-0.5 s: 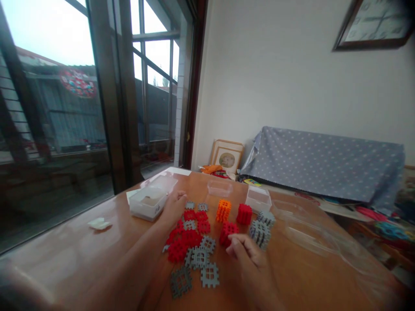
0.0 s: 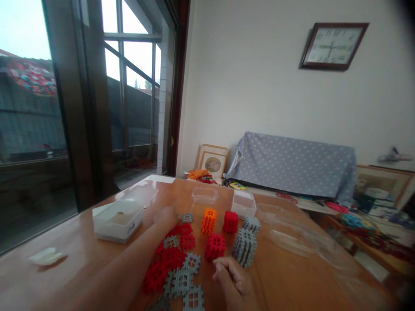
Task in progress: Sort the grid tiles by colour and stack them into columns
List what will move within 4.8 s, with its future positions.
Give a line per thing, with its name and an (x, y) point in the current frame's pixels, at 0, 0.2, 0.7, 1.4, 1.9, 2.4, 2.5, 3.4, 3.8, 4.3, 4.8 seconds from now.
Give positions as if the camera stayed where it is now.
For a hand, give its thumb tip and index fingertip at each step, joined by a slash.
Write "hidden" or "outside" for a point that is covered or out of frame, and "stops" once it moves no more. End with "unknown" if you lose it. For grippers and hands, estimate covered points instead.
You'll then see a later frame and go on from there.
solid grey tile: (178, 216) (180, 215) (187, 213) (225, 244) (227, 244) (225, 244) (225, 244) (226, 254) (258, 219) (255, 215) (253, 218)
left hand: (180, 218)/(175, 217) (179, 216)/(175, 216) (185, 208)/(185, 214) (220, 241)/(219, 230) (223, 246)/(220, 243) (220, 240)/(218, 246) (221, 241)/(220, 246) (223, 240)/(224, 247) (219, 235)/(218, 240) stops
right hand: (218, 266)/(213, 274) (218, 266)/(212, 276) (221, 266)/(214, 271) (231, 259)/(235, 238) (226, 263)/(236, 240) (230, 265)/(235, 239) (231, 265)/(236, 238) (234, 273)/(233, 242) (264, 228)/(262, 216) (260, 220)/(258, 213) (258, 222)/(254, 215)

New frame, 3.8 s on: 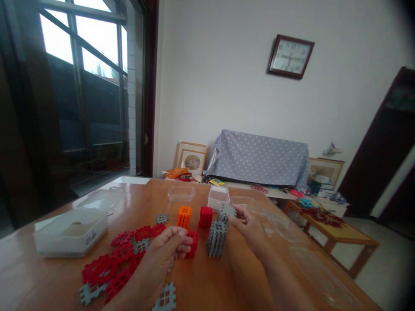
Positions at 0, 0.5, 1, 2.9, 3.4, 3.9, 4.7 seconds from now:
left hand: (187, 232)/(187, 237) (188, 230)/(186, 238) (190, 230)/(187, 238) (187, 231)/(188, 237) (184, 227)/(186, 235) (203, 246)/(209, 258) (159, 226)/(159, 233)

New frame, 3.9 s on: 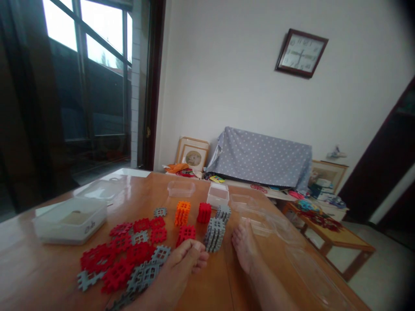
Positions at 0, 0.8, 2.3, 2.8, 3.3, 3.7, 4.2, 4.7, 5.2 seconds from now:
red grid tile: (158, 235) (158, 235) (158, 235) (156, 224) (173, 221) (182, 231) (187, 231) (188, 230) (187, 225)
left hand: (201, 242)/(205, 254) (157, 220)/(157, 226) (154, 242)/(162, 228) (156, 226)/(157, 224) (168, 226)/(167, 222) (178, 233)/(178, 217) (183, 239)/(185, 219) (182, 241)/(186, 218) (179, 233)/(185, 217)
right hand: (248, 222)/(235, 222) (202, 241)/(198, 260) unknown

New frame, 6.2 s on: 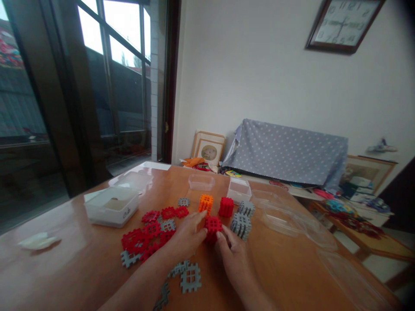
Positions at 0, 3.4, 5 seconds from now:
left hand: (206, 230)/(209, 212) (182, 198)/(191, 201) unknown
right hand: (220, 235)/(217, 226) (232, 241)/(230, 227) (216, 247)/(210, 246)

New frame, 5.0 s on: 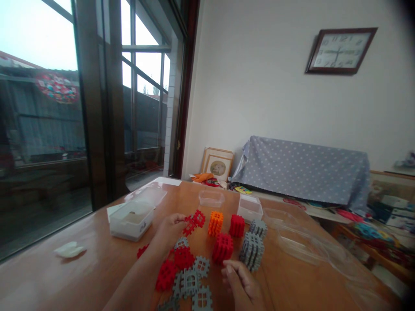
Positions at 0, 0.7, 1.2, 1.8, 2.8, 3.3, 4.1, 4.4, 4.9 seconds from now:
red grid tile: hidden (220, 264) (222, 260) (227, 251) (220, 229) (226, 237) stops
right hand: (229, 266)/(223, 266) (230, 266)/(230, 278) (229, 268)/(230, 276) (237, 259)/(232, 267) (246, 258)/(237, 260) (245, 259)/(238, 262) (245, 260)/(239, 261) (244, 260)/(238, 256) (240, 262)/(236, 267)

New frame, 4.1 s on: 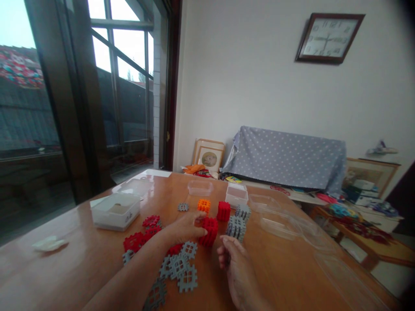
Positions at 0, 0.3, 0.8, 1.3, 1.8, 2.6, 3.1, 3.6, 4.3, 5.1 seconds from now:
red grid tile: (175, 249) (175, 249) (175, 249) (175, 249) (175, 239) (206, 234) (210, 235) (214, 248) (203, 216) (210, 221)
left hand: (206, 233)/(209, 216) (199, 227)/(203, 216) (175, 225)/(179, 222) (168, 248)/(176, 238) (170, 245)/(177, 234) (199, 244)/(205, 224) (204, 242)/(204, 232) (205, 258)/(212, 236) (199, 226)/(199, 212) (207, 229)/(207, 216)
right hand: (226, 240)/(221, 241) (225, 240)/(221, 238) (221, 242)/(218, 246) (219, 243)/(216, 251) (218, 244)/(215, 253) (214, 244)/(211, 253) (220, 240)/(217, 248) (223, 238)/(218, 243) stops

